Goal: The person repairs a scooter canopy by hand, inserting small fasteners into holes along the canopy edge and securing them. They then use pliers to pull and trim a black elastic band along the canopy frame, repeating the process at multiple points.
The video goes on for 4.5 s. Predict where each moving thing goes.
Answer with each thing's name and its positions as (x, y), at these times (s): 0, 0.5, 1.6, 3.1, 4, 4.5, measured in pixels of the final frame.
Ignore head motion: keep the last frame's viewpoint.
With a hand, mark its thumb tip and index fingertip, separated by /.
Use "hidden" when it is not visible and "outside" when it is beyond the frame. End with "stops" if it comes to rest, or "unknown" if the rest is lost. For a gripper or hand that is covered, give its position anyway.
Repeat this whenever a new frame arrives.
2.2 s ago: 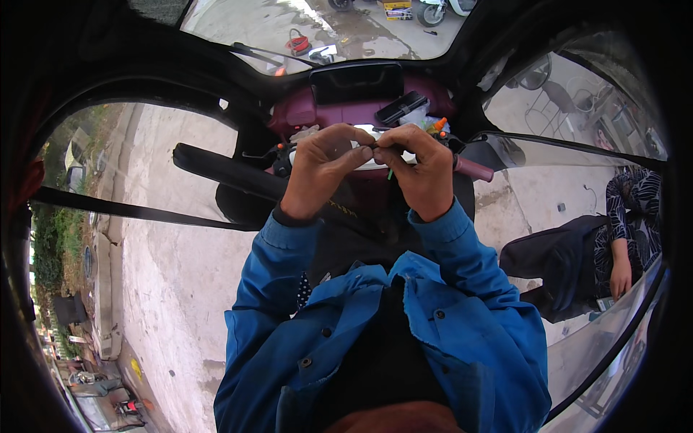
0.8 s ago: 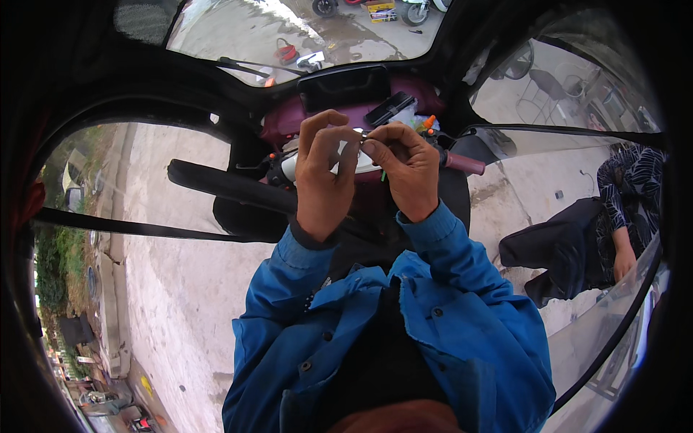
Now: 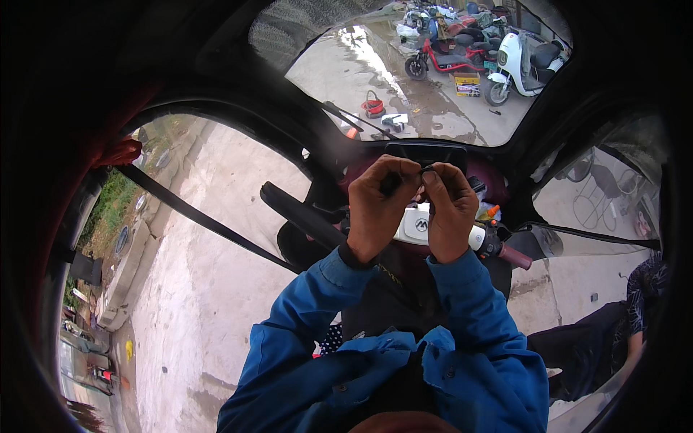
small black fastener: (422, 171) hidden hidden (308, 31) (425, 173) (450, 211)
left hand: (418, 177)/(416, 168) (286, 27)/(296, 14) (288, 31)/(291, 12) (302, 41)/(308, 42) (416, 159)/(420, 157) (449, 198)/(449, 201)
right hand: (428, 175)/(429, 167) (341, 7)/(335, 13) outside/(303, 1) (319, 30)/(310, 32) (429, 184)/(426, 177) (450, 220)/(449, 213)

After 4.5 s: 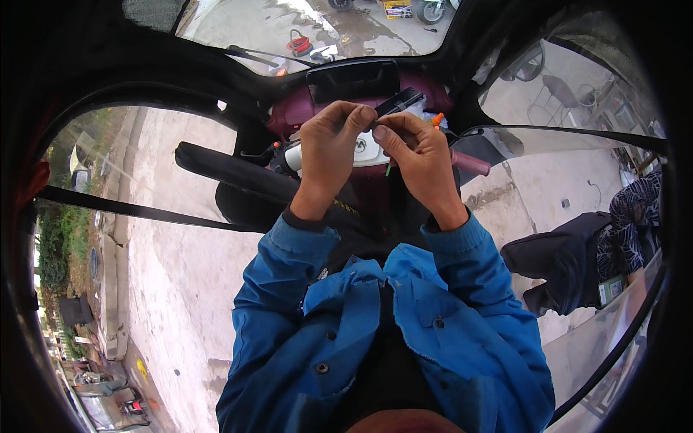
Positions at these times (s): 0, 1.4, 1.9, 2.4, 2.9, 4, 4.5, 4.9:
small black fastener: (375, 122) (370, 156) (372, 155) (369, 153) (372, 158) (374, 173) (375, 171) (381, 175)
left hand: (369, 107)/(372, 112) (364, 157)/(364, 145) (370, 158)/(367, 147) (369, 160)/(363, 151) (372, 166)/(370, 159) (370, 177)/(371, 173) (369, 177)/(371, 171) (377, 181)/(378, 175)
right hand: (377, 132)/(375, 126) (375, 159)/(371, 149) (379, 159)/(372, 144) (377, 156)/(371, 142) (379, 153)/(374, 147) (384, 170)/(379, 165) (382, 175)/(379, 167) (387, 174)/(384, 169)

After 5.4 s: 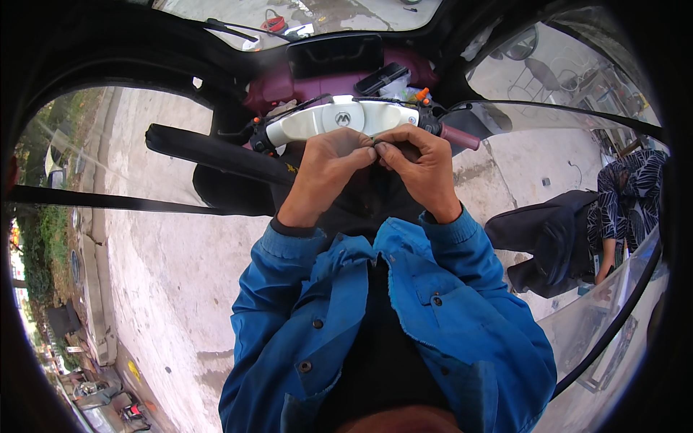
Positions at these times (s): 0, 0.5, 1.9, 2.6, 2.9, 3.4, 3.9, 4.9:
small black fastener: (374, 144) (370, 152) (364, 145) (356, 140) (352, 138) (350, 126) (352, 110) (265, 31)
left hand: (370, 153)/(372, 149) (364, 153)/(368, 152) (354, 146)/(360, 145) (346, 143)/(347, 135) (343, 144)/(345, 136) (342, 134)/(343, 124) (341, 119)/(346, 109) (251, 41)/(243, 24)
right hand: (382, 149)/(380, 138) (380, 161)/(377, 148) (371, 156)/(368, 142) (362, 150)/(366, 142) (354, 147)/(359, 139) (356, 130)/(347, 126) (354, 119)/(352, 112) (268, 40)/(273, 23)

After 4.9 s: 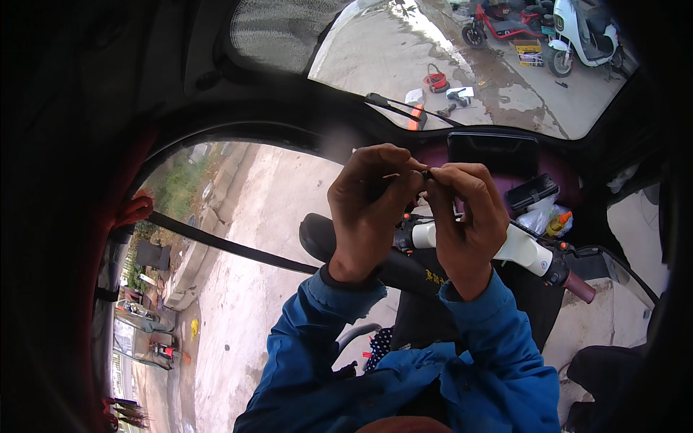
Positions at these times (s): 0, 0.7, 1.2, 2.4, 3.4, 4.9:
small black fastener: (426, 174) (257, 14) hidden hidden hidden (245, 7)
left hand: (410, 180)/(404, 159) (228, 35)/(246, 8) (234, 38)/(236, 40) (223, 44)/(231, 49) (219, 48)/(234, 33) (226, 35)/(238, 52)
right hand: (428, 183)/(435, 171) (286, 12)/(287, 9) (262, 4)/(264, 2) outside (253, 6)/(250, 15) (257, 16)/(262, 15)

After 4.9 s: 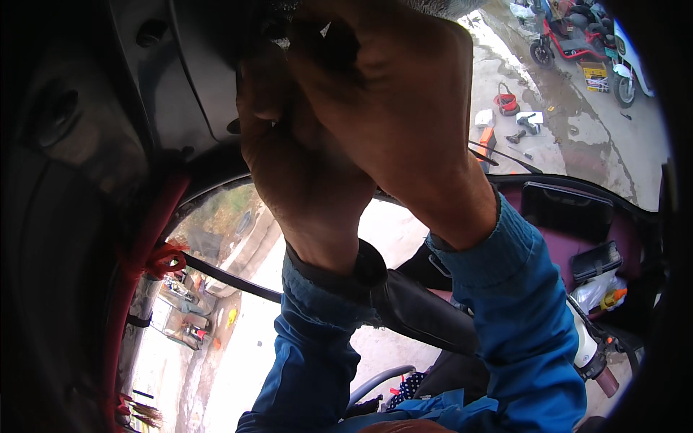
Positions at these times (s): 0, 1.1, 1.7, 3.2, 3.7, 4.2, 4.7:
small black fastener: (277, 28) (343, 135) (380, 171) (460, 245) (478, 249) stops
left hand: (258, 68)/(273, 99) (321, 144)/(306, 106) (368, 186)/(347, 178) (436, 245)/(424, 214) (458, 252)/(454, 220) (458, 240)/(459, 229) (460, 239)/(460, 239)
right hand: (294, 46)/(304, 42) (372, 153)/(360, 133) (394, 184)/(393, 167) (468, 260)/(479, 254) (489, 251)/(491, 246) (481, 253)/(488, 243) (488, 261)/(483, 247)

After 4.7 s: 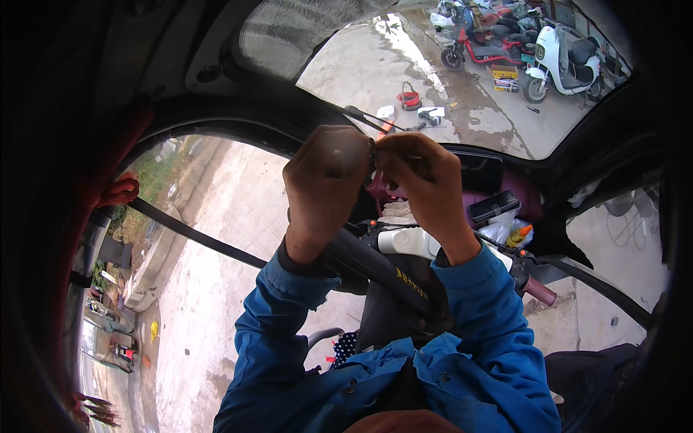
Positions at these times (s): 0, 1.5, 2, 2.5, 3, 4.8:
small black fastener: (371, 149) (389, 162) (388, 162) (387, 154) (328, 114) hidden
left hand: (359, 147)/(358, 141) (379, 165)/(377, 148) (379, 154)/(384, 148) (381, 166)/(381, 156) (321, 127)/(316, 111) (264, 54)/(267, 81)
right hand: (381, 157)/(376, 149) (394, 171)/(397, 159) (394, 162)/(392, 151) (391, 155)/(391, 147) (339, 123)/(336, 111) (520, 203)/(520, 202)

